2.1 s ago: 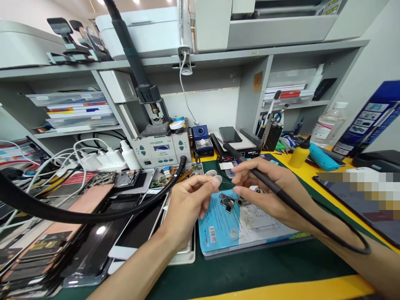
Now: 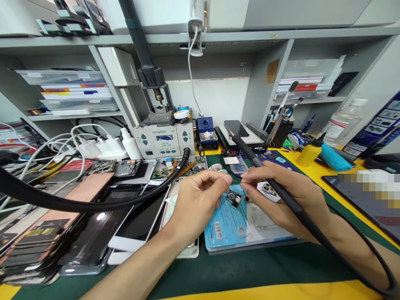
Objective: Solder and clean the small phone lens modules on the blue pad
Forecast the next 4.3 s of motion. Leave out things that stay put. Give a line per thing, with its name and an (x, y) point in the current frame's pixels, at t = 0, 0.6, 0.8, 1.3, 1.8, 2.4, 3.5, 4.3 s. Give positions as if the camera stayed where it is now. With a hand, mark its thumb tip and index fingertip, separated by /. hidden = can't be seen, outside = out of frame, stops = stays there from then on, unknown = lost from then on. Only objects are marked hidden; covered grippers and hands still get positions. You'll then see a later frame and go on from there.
black soldering iron: (262, 169) (300, 149) (300, 145) (274, 135) (219, 104) (213, 110) (207, 122) (207, 122)
left hand: (235, 175)/(232, 186) (225, 182)/(223, 190) (224, 182)/(223, 190) (221, 180)/(220, 191) (213, 185)/(214, 193) (209, 181)/(210, 190) (210, 179)/(211, 189) (222, 174)/(222, 184)
right hand: (247, 187)/(245, 182) (282, 142)/(270, 130) (287, 131)/(275, 131) (268, 123)/(265, 131) (210, 105)/(214, 105) (205, 112)/(210, 109) (213, 175)/(221, 180) (220, 181)/(224, 190)

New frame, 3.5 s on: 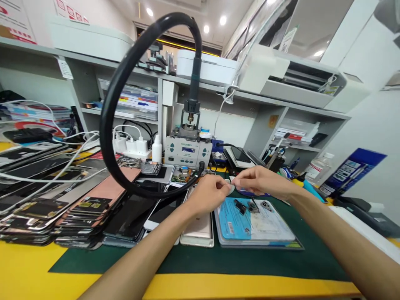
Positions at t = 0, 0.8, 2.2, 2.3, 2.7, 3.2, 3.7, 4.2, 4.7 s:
small black phone lens module: (241, 207) (241, 207) (239, 210) (239, 209) (238, 209) (235, 205) (231, 200) (235, 205) (235, 205)
left hand: (230, 187)/(229, 195) (240, 185)/(237, 193) (234, 212)/(233, 208) (231, 208)/(232, 204) (244, 213)/(236, 207) (238, 206)/(234, 198) (235, 198)/(237, 202) (239, 204)/(236, 203) (236, 209)/(233, 203)
right hand: (234, 184)/(236, 190) (236, 190)/(237, 199) (241, 193)/(241, 201) (241, 192)/(241, 200) (245, 189)/(246, 195) (244, 192)/(244, 201) (242, 193)/(243, 201) (250, 201)/(254, 204) (247, 202)/(251, 206)

